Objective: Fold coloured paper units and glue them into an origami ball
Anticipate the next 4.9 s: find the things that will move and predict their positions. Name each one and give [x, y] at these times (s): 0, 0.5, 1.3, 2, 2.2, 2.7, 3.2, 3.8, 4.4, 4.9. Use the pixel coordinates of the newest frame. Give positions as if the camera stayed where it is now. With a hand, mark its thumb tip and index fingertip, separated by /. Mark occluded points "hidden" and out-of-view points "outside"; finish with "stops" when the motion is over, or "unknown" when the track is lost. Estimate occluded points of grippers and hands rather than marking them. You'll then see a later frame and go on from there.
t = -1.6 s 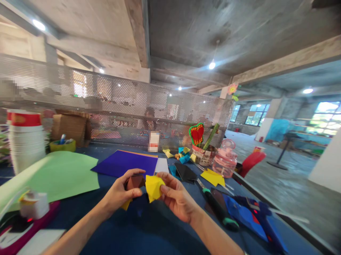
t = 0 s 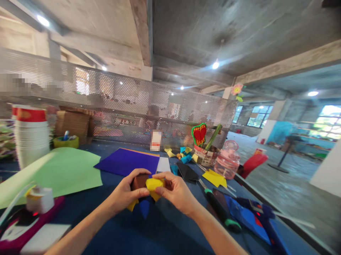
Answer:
multicoloured origami ball: [142, 193] [142, 195] [141, 194] [139, 184] [140, 181] [149, 182] [152, 184] [153, 186] [151, 188] [154, 187]
folded yellow paper unit: [155, 187] [152, 187] [149, 187] [145, 171] [142, 167] [148, 170] [150, 179] [149, 184] [148, 184] [151, 183]
left hand: [149, 190]/[150, 174] [148, 191]/[149, 176] [149, 191]/[150, 175] [139, 167]/[138, 164] [137, 166]/[134, 160] [143, 172]/[138, 160] [149, 185]/[153, 168] [150, 191]/[154, 177] [151, 191]/[156, 183] [148, 189]/[156, 172]
right hand: [154, 189]/[153, 178] [152, 190]/[148, 177] [150, 190]/[144, 173] [153, 191]/[161, 175] [147, 197]/[157, 180] [151, 189]/[160, 176] [157, 190]/[160, 175] [158, 189]/[160, 171] [157, 191]/[157, 173] [158, 190]/[161, 173]

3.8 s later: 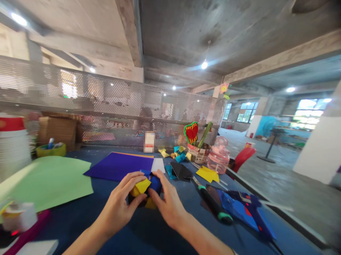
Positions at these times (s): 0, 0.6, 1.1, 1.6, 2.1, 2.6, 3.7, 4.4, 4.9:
multicoloured origami ball: [145, 188] [145, 191] [147, 189] [143, 187] [145, 191] [149, 194] stops
left hand: [143, 193]/[147, 179] [144, 193]/[149, 185] [141, 192]/[149, 174] [139, 186]/[137, 169] [145, 192]/[144, 177] [148, 192]/[148, 178] [147, 187]/[148, 178] [146, 186]/[148, 182] [146, 186]/[148, 182]

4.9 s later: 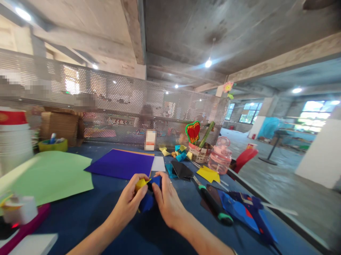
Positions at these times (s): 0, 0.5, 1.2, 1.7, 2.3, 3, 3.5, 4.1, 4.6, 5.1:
multicoloured origami ball: [148, 193] [148, 193] [148, 194] [149, 193] [152, 192] [153, 183] [145, 175] [152, 187] [147, 190] [147, 190]
folded yellow paper unit: [142, 184] [142, 185] [143, 186] [145, 183] [149, 184] [146, 172] hidden hidden hidden hidden
left hand: [146, 184]/[148, 180] [146, 184]/[149, 180] [146, 185]/[150, 182] [148, 183]/[152, 176] [150, 179]/[157, 174] [155, 197]/[151, 165] [133, 164]/[147, 171] [142, 171]/[153, 192] [140, 171]/[144, 170] [143, 173]/[150, 175]
right hand: [156, 185]/[155, 176] [156, 184]/[156, 176] [156, 184]/[155, 177] [157, 183]/[154, 176] [162, 178]/[156, 171] unknown

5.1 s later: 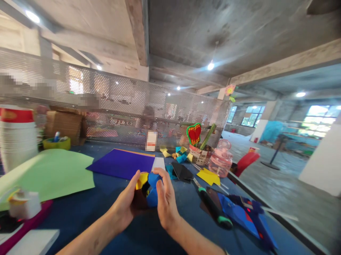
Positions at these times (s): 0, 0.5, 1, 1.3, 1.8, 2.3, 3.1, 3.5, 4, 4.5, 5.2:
multicoloured origami ball: [147, 190] [148, 190] [150, 190] [148, 181] [152, 179] [153, 181] [151, 191] [152, 192] [152, 189] [151, 194] [150, 194]
left hand: [143, 173]/[150, 176] [143, 173]/[149, 175] [144, 172]/[147, 171] [144, 176]/[139, 160] [144, 174]/[141, 163] [157, 199]/[145, 161] [160, 208]/[150, 174] [154, 196]/[152, 174] [136, 187]/[150, 173] stops
right hand: [160, 181]/[155, 172] [163, 181]/[156, 175] [161, 184]/[157, 174] [170, 171]/[157, 170] [158, 182]/[163, 164] unknown

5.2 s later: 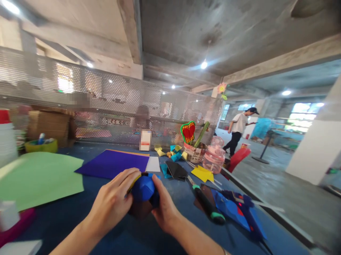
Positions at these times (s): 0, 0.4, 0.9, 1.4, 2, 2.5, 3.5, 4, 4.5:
multicoloured origami ball: [142, 195] [154, 179] [142, 173] [146, 174] [148, 167] [147, 167] [128, 165] [130, 166] [132, 165]
left hand: [126, 189]/[142, 173] [137, 180]/[136, 162] [141, 179]/[133, 159] [137, 176]/[141, 167] [142, 185]/[141, 186] [139, 191]/[137, 200] [149, 217]/[147, 222] [148, 213]/[144, 216] [146, 188]/[145, 180]
right hand: [155, 177]/[147, 176] [166, 166]/[150, 171] [162, 170]/[150, 167] [144, 186]/[158, 163] [152, 179]/[165, 160] [150, 180]/[166, 157] [132, 177]/[143, 148] [135, 173]/[146, 149] [140, 170]/[150, 149]

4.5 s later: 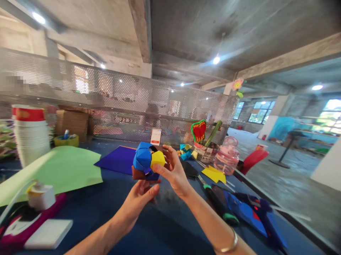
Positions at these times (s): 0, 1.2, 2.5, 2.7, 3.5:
multicoloured origami ball: [148, 161] [130, 159] [123, 175] [126, 160] [123, 159]
left hand: [160, 184]/[158, 177] [165, 218]/[165, 222] [157, 221]/[161, 223] stops
right hand: [155, 167]/[164, 147] [135, 161]/[141, 145] [126, 191]/[127, 155] [128, 171]/[129, 143] [114, 162]/[122, 147]

